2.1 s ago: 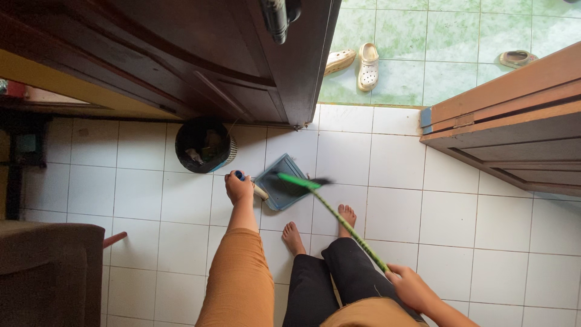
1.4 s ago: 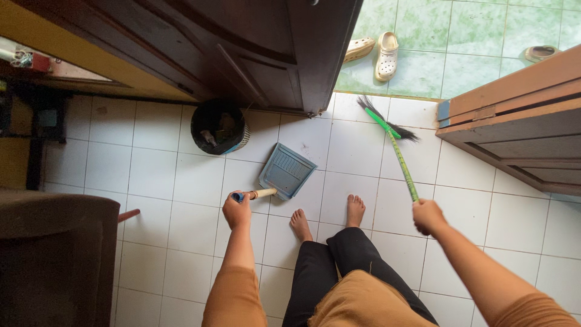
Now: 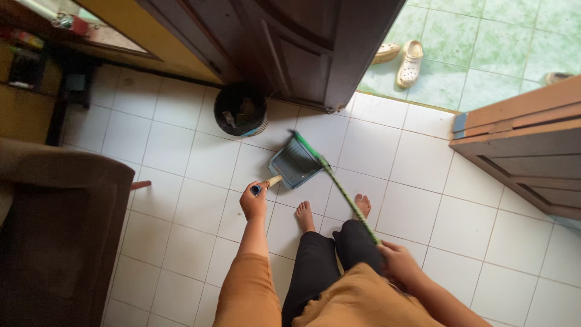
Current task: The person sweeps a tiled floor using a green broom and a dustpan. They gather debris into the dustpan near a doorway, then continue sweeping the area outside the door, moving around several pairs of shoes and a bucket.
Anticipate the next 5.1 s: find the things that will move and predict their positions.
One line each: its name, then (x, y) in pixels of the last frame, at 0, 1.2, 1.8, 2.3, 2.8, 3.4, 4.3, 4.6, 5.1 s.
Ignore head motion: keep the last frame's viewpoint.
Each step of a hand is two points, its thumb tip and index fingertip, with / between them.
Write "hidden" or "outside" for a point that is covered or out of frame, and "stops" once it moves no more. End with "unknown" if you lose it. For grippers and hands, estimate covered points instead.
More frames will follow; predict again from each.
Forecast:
green broom: (338, 184) (307, 180) (311, 173) (311, 169) (318, 174) (338, 189) (299, 211) (289, 205) (456, 137)
blue long-handled dustpan: (290, 167) (188, 112) (184, 112) (185, 126) (210, 116) (214, 119) (195, 130) (213, 140) (226, 178)
left hand: (264, 187)/(257, 182) (253, 151)/(264, 141) (232, 142)/(239, 129) (111, 105)/(97, 106) (157, 97)/(138, 97) (154, 120)/(127, 122) (115, 128)/(96, 121) (157, 132)/(145, 128) (173, 172)/(162, 172)
right hand: (380, 247)/(373, 244) (363, 230)/(364, 223) (368, 226)/(369, 217) (371, 224)/(370, 217) (381, 232)/(382, 223) (401, 256)/(402, 248) (332, 234)/(337, 238) (319, 212)/(325, 214) (444, 176)/(444, 179)

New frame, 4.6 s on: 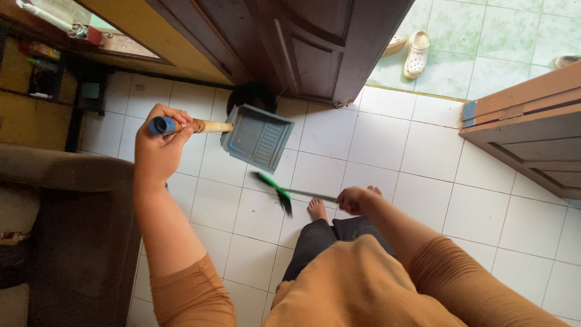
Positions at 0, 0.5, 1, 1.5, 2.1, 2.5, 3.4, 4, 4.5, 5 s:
green broom: (307, 194) (469, 119) (324, 161) (449, 140) (418, 158) (374, 178) (513, 84) (363, 225) (515, 88) (509, 141)
blue long-handled dustpan: (243, 133) (253, 170) (257, 196) (287, 163) (303, 117) stops
left hand: (194, 128)/(184, 124) (210, 164)/(201, 164) (246, 180)/(241, 178) (285, 141)/(292, 143) (310, 94)/(320, 92) (306, 76)/(304, 62) (313, 224)/(302, 216) (338, 234)/(329, 230) (349, 200)/(341, 193) (375, 135)/(374, 130)
right hand: (336, 200)/(342, 201) (458, 158)/(458, 160) (356, 173)/(358, 177) (473, 165)/(472, 169) (482, 206)/(473, 203) (440, 215)/(427, 214) (501, 120)/(501, 125) (435, 213)/(438, 214) (525, 104)/(521, 109) (489, 220)/(489, 228)

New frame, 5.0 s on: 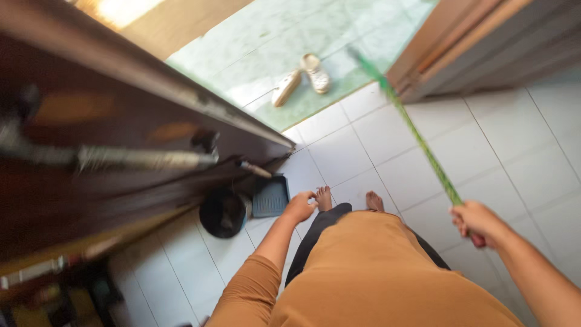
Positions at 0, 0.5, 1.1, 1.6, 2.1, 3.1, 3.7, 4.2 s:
green broom: (416, 134) (428, 266) (390, 121) (569, 196) (363, 101) (435, 100) outside (349, 86)
left hand: (316, 202)/(314, 195) (324, 175)/(326, 169) (329, 179)/(328, 174) (382, 162)/(380, 157) (338, 171)/(335, 167) (326, 97)/(325, 98) (299, 116)/(303, 117) (347, 123)/(347, 123)
right hand: (451, 208)/(456, 217) (396, 249)/(404, 253) (424, 200)/(416, 190) (537, 218)/(538, 219) (372, 138)/(384, 134) (394, 135)/(395, 131) (359, 56)/(369, 57) (393, 78)/(395, 77)

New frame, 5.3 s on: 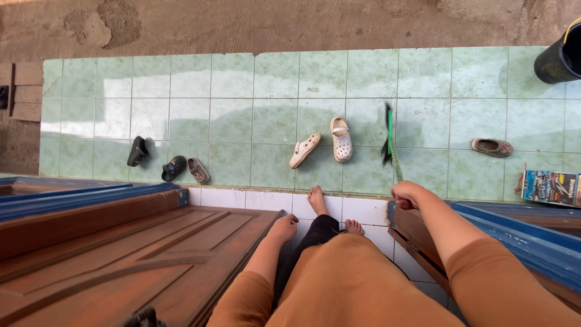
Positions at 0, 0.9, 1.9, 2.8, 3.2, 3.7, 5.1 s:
green broom: (394, 156) (374, 128) (375, 108) (363, 41) (493, 129) (447, 6) (554, 64)
left hand: (292, 224)/(296, 221) (276, 215)/(278, 213) (294, 173)/(295, 171) (336, 111)/(335, 112) (352, 87)/(352, 88) (363, 35)/(361, 39) outside
right hand: (394, 195)/(397, 197) (395, 206)/(402, 199) (385, 183)/(394, 173) (396, 100)/(402, 100) (455, 161)/(460, 163) (415, 20)/(422, 20) (498, 74)/(503, 74)

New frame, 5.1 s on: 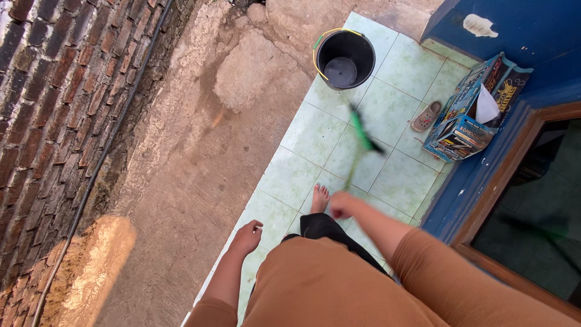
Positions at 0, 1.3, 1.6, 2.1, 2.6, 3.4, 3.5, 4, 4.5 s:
green broom: (356, 163) (284, 155) (392, 168) (330, 166) (272, 70) (401, 44) (406, 37) outside (425, 75)
black bucket with yellow handle: (344, 60) (344, 60) (344, 60) (344, 60) (344, 60) (450, 69) (449, 70) stops
left hand: (260, 231)/(260, 227) (263, 210)/(263, 208) (268, 185)/(270, 184) (263, 140)/(265, 139) (209, 127)/(215, 128) (248, 87)/(251, 90) (259, 82)/(260, 85) (286, 57)/(287, 59) (366, 8)/(366, 14)
right hand: (339, 213)/(341, 213) (320, 188)/(319, 189) (390, 228)/(389, 224) (285, 191)/(287, 188) (272, 122)/(275, 123) (365, 53)/(364, 51) (363, 48)/(362, 46) (358, 42)/(360, 42) (425, 127)/(414, 138)

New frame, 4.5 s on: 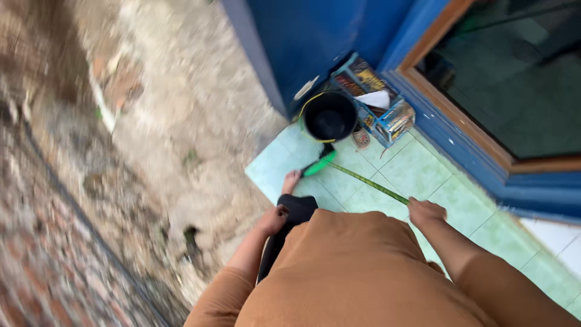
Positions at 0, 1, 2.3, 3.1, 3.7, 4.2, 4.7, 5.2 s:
green broom: (356, 176) (358, 323) (431, 323) outside (541, 271) outside outside outside
left hand: (285, 214)/(287, 211) (329, 174)/(330, 173) (388, 210)/(388, 209) (465, 209)/(461, 209) (512, 234)/(506, 233) (549, 277)/(539, 279) outside/(580, 295) outside
right hand: (412, 201)/(416, 207) (304, 323)/(298, 318) (365, 321)/(362, 317) outside (504, 291)/(499, 290) outside outside outside

